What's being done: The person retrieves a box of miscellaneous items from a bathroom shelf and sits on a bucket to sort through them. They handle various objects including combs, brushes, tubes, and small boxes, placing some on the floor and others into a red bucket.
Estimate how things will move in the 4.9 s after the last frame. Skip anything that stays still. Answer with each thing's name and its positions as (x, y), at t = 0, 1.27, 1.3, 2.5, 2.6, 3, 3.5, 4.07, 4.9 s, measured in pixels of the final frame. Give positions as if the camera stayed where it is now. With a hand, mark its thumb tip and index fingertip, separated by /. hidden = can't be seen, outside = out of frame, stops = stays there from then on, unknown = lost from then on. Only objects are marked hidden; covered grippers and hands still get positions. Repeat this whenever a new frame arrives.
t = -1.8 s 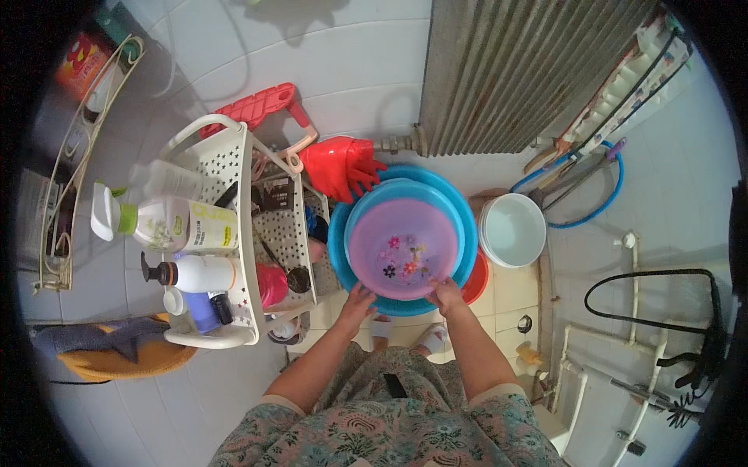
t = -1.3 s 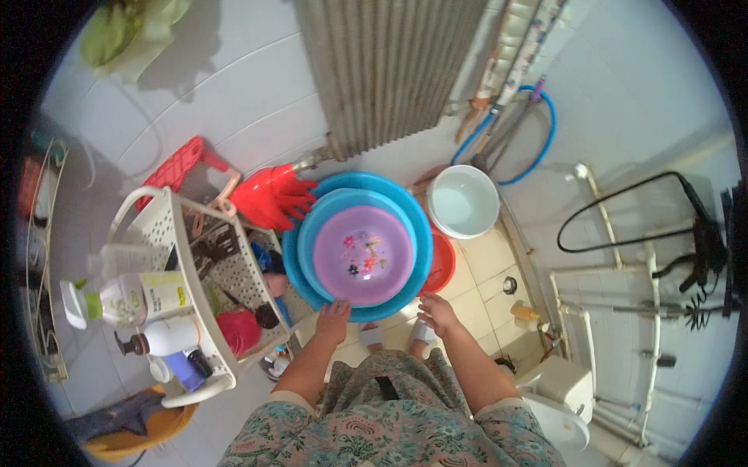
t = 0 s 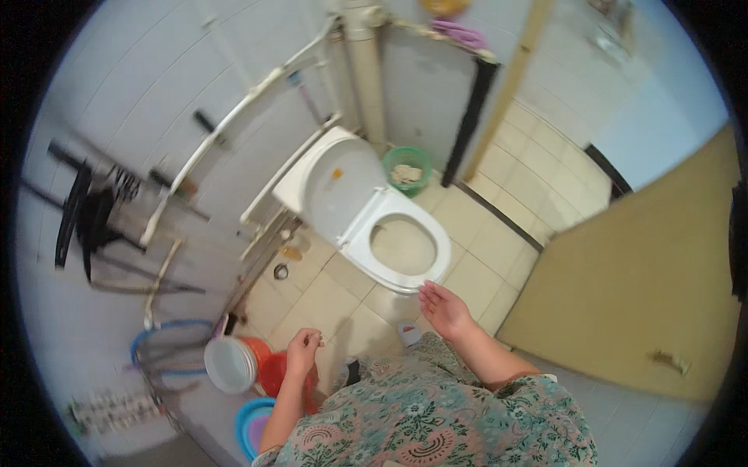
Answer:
worn green wooden stool: hidden (499, 409) (499, 409) (477, 384) (477, 383) (449, 380) (458, 407) (471, 403) (487, 367)
left hand: (317, 336)/(318, 333) (467, 392)/(470, 387) (467, 393)/(470, 388) (493, 371)/(495, 358) (497, 369)/(491, 359) (464, 356)/(452, 346) (480, 378)/(470, 363) (477, 384)/(464, 369) (478, 360)/(469, 346)
right hand: (437, 286)/(427, 284) (464, 432)/(462, 429) (464, 432)/(461, 430) (460, 403)/(451, 404) (461, 400)/(451, 402) (432, 403)/(422, 399) (422, 433)/(413, 427) (456, 436)/(459, 427) (496, 397)/(494, 386)

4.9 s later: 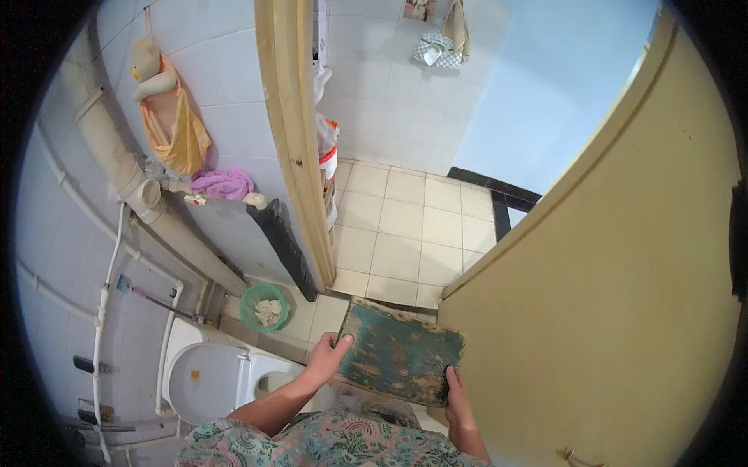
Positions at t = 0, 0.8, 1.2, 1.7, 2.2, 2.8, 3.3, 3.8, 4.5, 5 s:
worn green wooden stool: (400, 353) (418, 190) (397, 143) (381, 119) (360, 116) (350, 116) (374, 130) (380, 143) (397, 182) (413, 204)
left hand: (349, 338)/(341, 341) (377, 170)/(365, 185) (363, 121)/(353, 140) (356, 105)/(345, 123) (343, 105)/(333, 123) (342, 104)/(337, 120) (379, 125)/(380, 137) (381, 138)/(380, 150) (390, 187)/(398, 197) (409, 209)/(418, 215)
right hand: (452, 368)/(443, 366) (463, 180)/(461, 196) (433, 131)/(428, 145) (409, 103)/(407, 116) (375, 98)/(376, 110) (356, 103)/(359, 112) (360, 113)/(367, 122) (365, 123)/(374, 134) (378, 165)/(385, 171) (396, 192)/(400, 194)

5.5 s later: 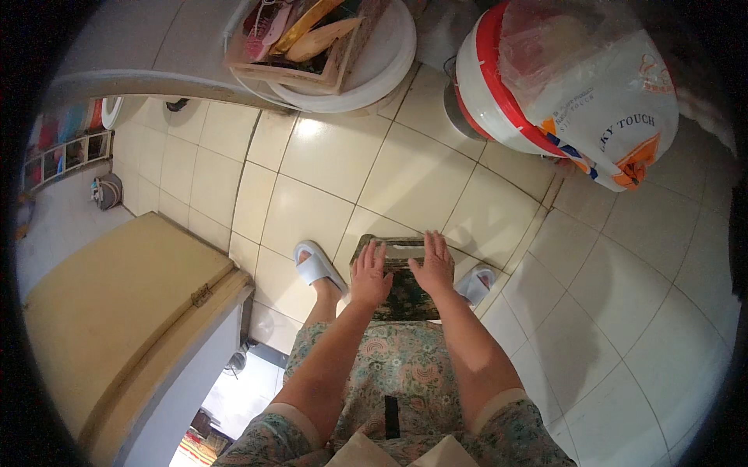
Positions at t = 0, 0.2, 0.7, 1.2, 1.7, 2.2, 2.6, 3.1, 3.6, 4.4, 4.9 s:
plastic basket of combs and toiletries: (302, 37) (302, 37) (302, 37) (302, 37) (318, 22) (313, 18) (310, 18) (347, 132) (532, 216) (641, 142) (641, 178)
gold cardboard box: (309, 21) (309, 21) (309, 21) (309, 21) (309, 21) outside outside (394, 160) (589, 349) (675, 209) (668, 250)
left hand: (388, 274)/(379, 243) (395, 264)/(391, 233) (308, 273)/(310, 250) (292, 140)/(283, 141) (316, 90)/(300, 96) (316, 84)/(299, 81) (289, 86)/(289, 69) (304, 218)/(305, 178) (375, 294)/(379, 197) (561, 129)/(552, 118) (540, 165)/(533, 142)
right hand: (412, 261)/(432, 232) (402, 248)/(419, 218) (335, 231)/(358, 181) (356, 133)/(382, 103) (381, 68)/(389, 66) (369, 41)/(378, 32) (349, 50)/(362, 25) (368, 186)/(393, 134) (473, 310)/(552, 218) (599, 180)/(594, 159) (577, 236)/(588, 209)

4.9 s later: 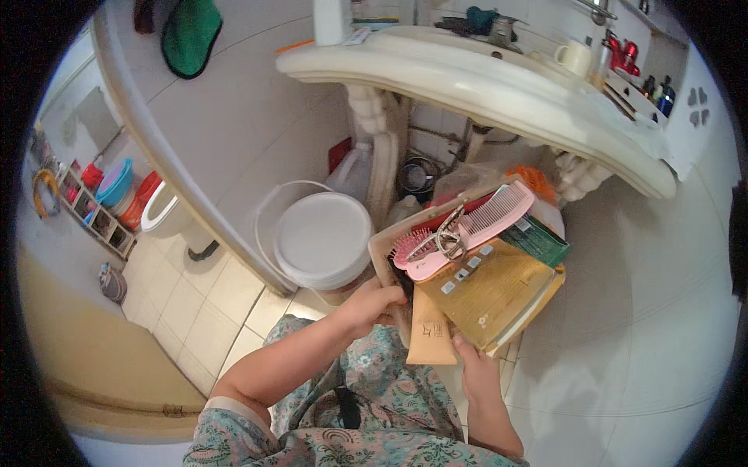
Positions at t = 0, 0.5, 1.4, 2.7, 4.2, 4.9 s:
plastic basket of combs and toiletries: (465, 269) (322, 277) (268, 299) (224, 347) (231, 345) (229, 344)
gold cardboard box: (493, 294) (329, 294) (269, 307) (217, 341) (226, 341) (224, 337)
round white bucket lid: (323, 238) (323, 238) (323, 238) (300, 253) (318, 244) (306, 267)
white bucket with white handle: (324, 259) (324, 259) (324, 259) (324, 259) (297, 278) (290, 299)
left hand: (404, 295)/(406, 286) (277, 325)/(288, 315) (246, 347)/(252, 343) (224, 388)/(228, 384) (233, 386)/(234, 385) (232, 382)/(234, 382)
right hand: (455, 339)/(466, 319) (371, 326)/(385, 297) (312, 280)/(314, 261) (309, 271)/(311, 262) (294, 271)/(297, 258) (306, 306)/(301, 300)

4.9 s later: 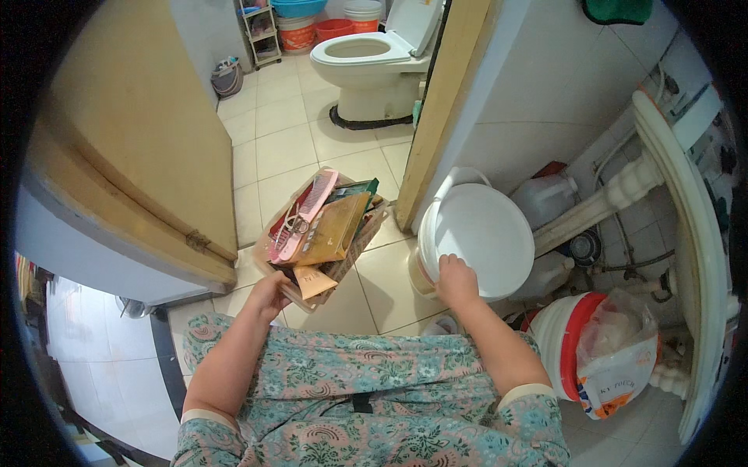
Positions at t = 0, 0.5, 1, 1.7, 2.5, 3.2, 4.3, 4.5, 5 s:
plastic basket of combs and toiletries: (319, 236) (309, 233) (313, 236) (319, 253) stops
gold cardboard box: (333, 230) (319, 221) (327, 228) (333, 237) (343, 255) (336, 196) (479, 238) stops
left hand: (287, 277)/(288, 278) (284, 274)/(285, 275) (285, 278)/(286, 280) (316, 285)/(315, 286) (340, 270)/(315, 254) (337, 226)/(328, 209) (448, 262)/(449, 238) (451, 264)/(451, 240) (448, 265)/(454, 247)
right hand: (445, 277)/(446, 267) (420, 291)/(430, 256) (403, 291)/(397, 271) (402, 278)/(399, 248) (404, 270)/(409, 236) (428, 251)/(436, 222) (509, 235)/(515, 223) (501, 236)/(506, 224) (500, 241)/(507, 232)

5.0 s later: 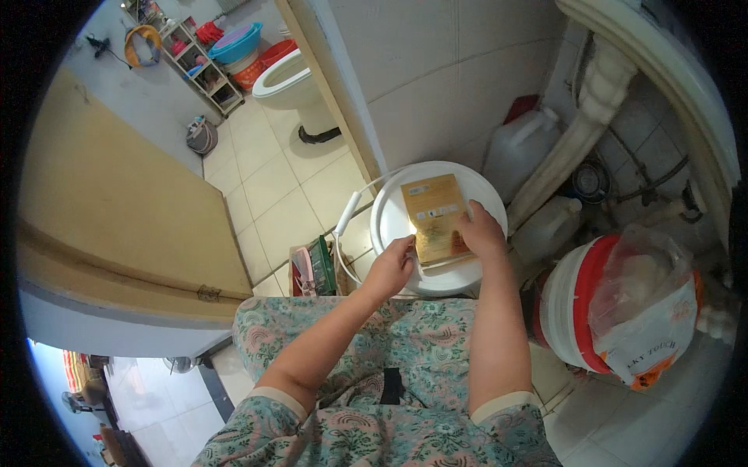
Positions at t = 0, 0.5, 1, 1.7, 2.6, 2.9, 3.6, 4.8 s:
gold cardboard box: (437, 221) (440, 221) (436, 224) (428, 223) (357, 242) (346, 225) (340, 221) (412, 188)
white bucket with white handle: (418, 243) (418, 246) (422, 257) stops
left hand: (409, 259)/(412, 237) (355, 226)/(346, 200) (366, 248)/(360, 228) (398, 263)/(391, 232) (297, 239)/(306, 214) (288, 221)/(298, 204) (301, 254)/(290, 234) (279, 238)/(284, 233)
right hand: (460, 216)/(470, 201) (455, 219)/(467, 203) (436, 210)/(452, 189) (427, 212)/(450, 187) (393, 205)/(389, 221) (380, 214)/(371, 231) (387, 191)/(381, 204) (457, 170)/(453, 174)

